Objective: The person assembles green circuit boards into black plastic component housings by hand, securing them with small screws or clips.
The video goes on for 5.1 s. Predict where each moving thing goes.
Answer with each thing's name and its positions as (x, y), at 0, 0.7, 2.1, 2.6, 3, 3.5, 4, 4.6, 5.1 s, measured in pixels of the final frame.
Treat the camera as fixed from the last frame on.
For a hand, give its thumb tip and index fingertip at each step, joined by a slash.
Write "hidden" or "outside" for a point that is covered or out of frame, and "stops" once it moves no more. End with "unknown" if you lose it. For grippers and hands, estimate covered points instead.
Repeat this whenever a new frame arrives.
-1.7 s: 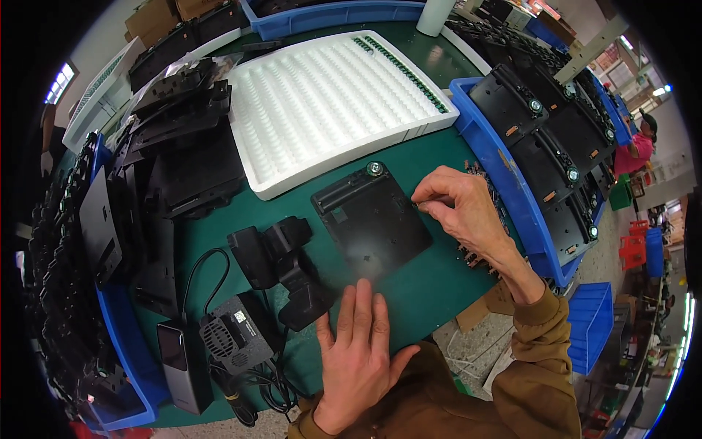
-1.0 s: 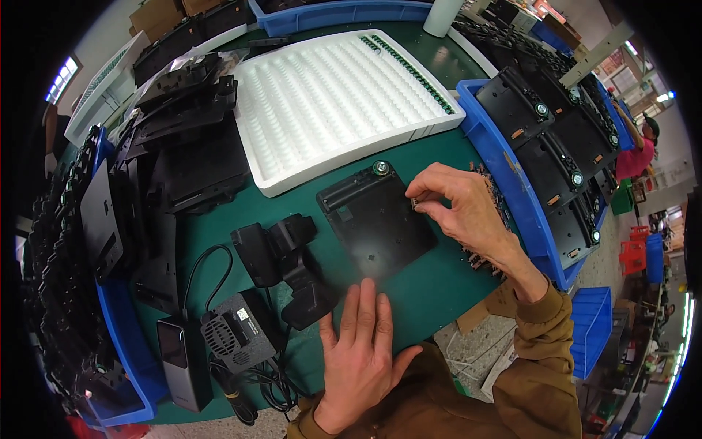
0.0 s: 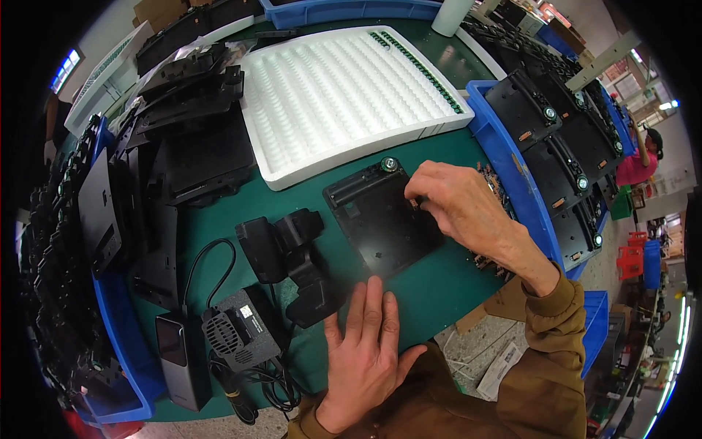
black plastic housing with green board: (384, 218) (383, 222) (601, 204) (590, 186) (591, 189) hidden hidden hidden hidden
black plastic housing plate: (186, 68) (186, 68) (186, 68) (186, 68) (186, 68) (186, 68) (186, 68) (184, 75) (256, 45)
small copper and metal clip: (417, 203) (413, 202) (607, 222) (598, 202) (598, 205) hidden hidden hidden hidden
right hand: (427, 207)/(422, 200) (398, 185)/(383, 159) (618, 216)/(624, 207) (609, 195)/(614, 189) (608, 196)/(614, 189) (642, 182)/(650, 167) (278, 107)/(259, 69) (240, 71)/(213, 61) (305, 103)/(298, 58)

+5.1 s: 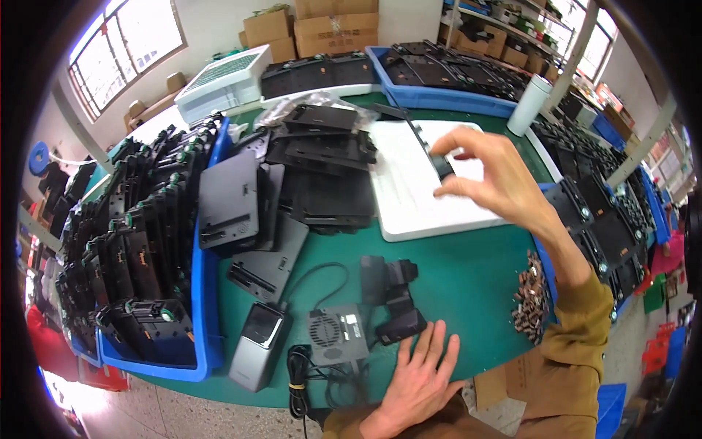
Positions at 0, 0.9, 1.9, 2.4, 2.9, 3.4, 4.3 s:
black plastic housing plate: (422, 143) (472, 277) (462, 294) stops
small round green circuit board: hidden hidden hidden hidden hidden (482, 135) (472, 257)
right hand: (439, 190)/(437, 156) (504, 274)/(502, 268) (471, 248)/(461, 236) (484, 147)/(476, 141) (480, 146)/(476, 144) (483, 139)/(484, 131) (475, 265)/(472, 252)

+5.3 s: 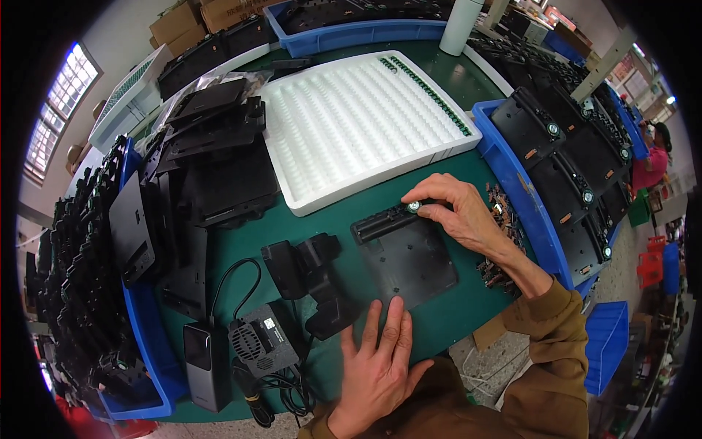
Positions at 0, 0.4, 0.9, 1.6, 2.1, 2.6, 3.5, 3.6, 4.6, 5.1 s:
right hand: (421, 211)/(410, 200) (420, 215)/(413, 202) (423, 214)/(409, 202) (423, 210)/(413, 197) (430, 208)/(422, 190) (483, 248)/(479, 235) (450, 243)/(446, 231) (450, 244)/(446, 231) (437, 251)/(433, 236) (441, 251)/(435, 235)

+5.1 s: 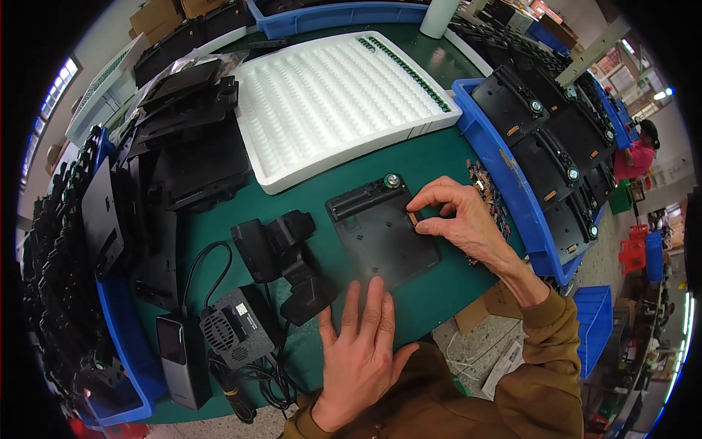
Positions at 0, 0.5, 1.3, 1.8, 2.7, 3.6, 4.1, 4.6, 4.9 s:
black plastic housing plate: (383, 232) (383, 233) (446, 221) (606, 219) (588, 177) (583, 174) hidden hidden hidden
small round green circuit board: (392, 181) (392, 182) (476, 165) (628, 217) (606, 183) (602, 181) hidden hidden hidden
small copper and metal clip: (412, 218) (413, 218) (477, 212) (612, 236) (592, 194) hidden hidden hidden hidden
right hand: (420, 229)/(413, 212) (405, 201)/(388, 171) (471, 185)/(470, 159) (621, 225)/(627, 209) (602, 190)/(607, 183) (601, 185)/(607, 178) (639, 167)/(645, 148) (248, 90)/(240, 62) (257, 54)/(244, 41)

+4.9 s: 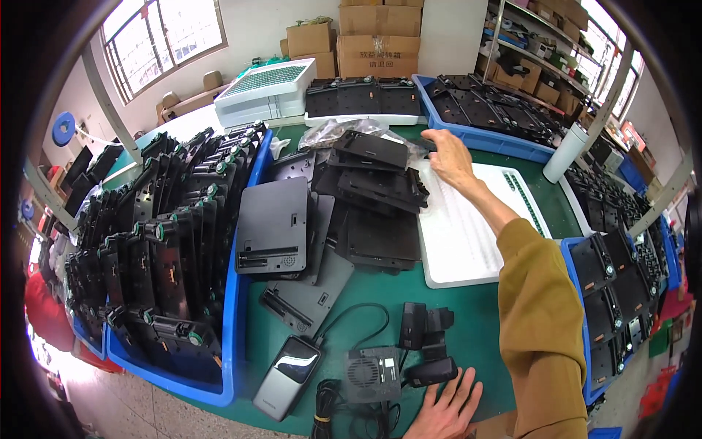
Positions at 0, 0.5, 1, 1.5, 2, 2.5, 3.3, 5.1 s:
black plastic housing plate: (422, 144) (420, 150) (484, 146) (513, 304) (497, 341) (488, 329) (496, 325) (496, 325)
left hand: (471, 426)/(479, 385) (468, 417)/(477, 390) (474, 426)/(476, 387) (468, 422)/(472, 382) (464, 421)/(464, 375) (465, 426)/(473, 380) (479, 420)/(474, 378) (499, 400)/(489, 359)
right hand: (433, 154)/(425, 135) (432, 156)/(425, 143) (515, 163)/(508, 153) (546, 323)/(539, 309) (521, 366)/(517, 361) (509, 363)/(505, 352) (524, 203)/(519, 192) unknown

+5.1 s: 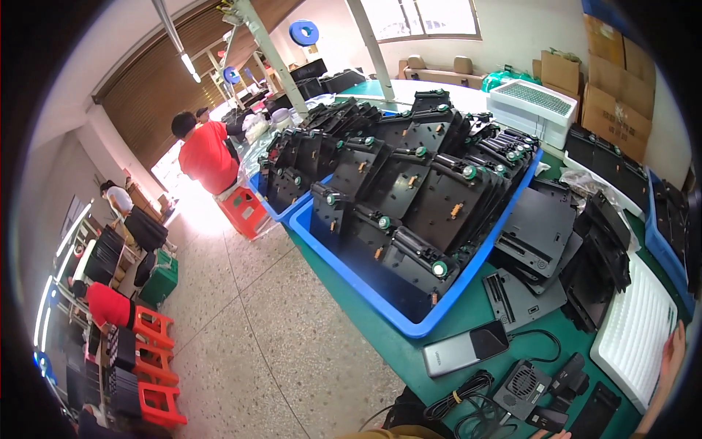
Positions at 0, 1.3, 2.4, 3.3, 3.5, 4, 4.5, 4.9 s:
small round green circuit board: hidden (612, 420) (617, 402) (617, 401) (617, 402) (618, 402) (621, 407) (621, 407)

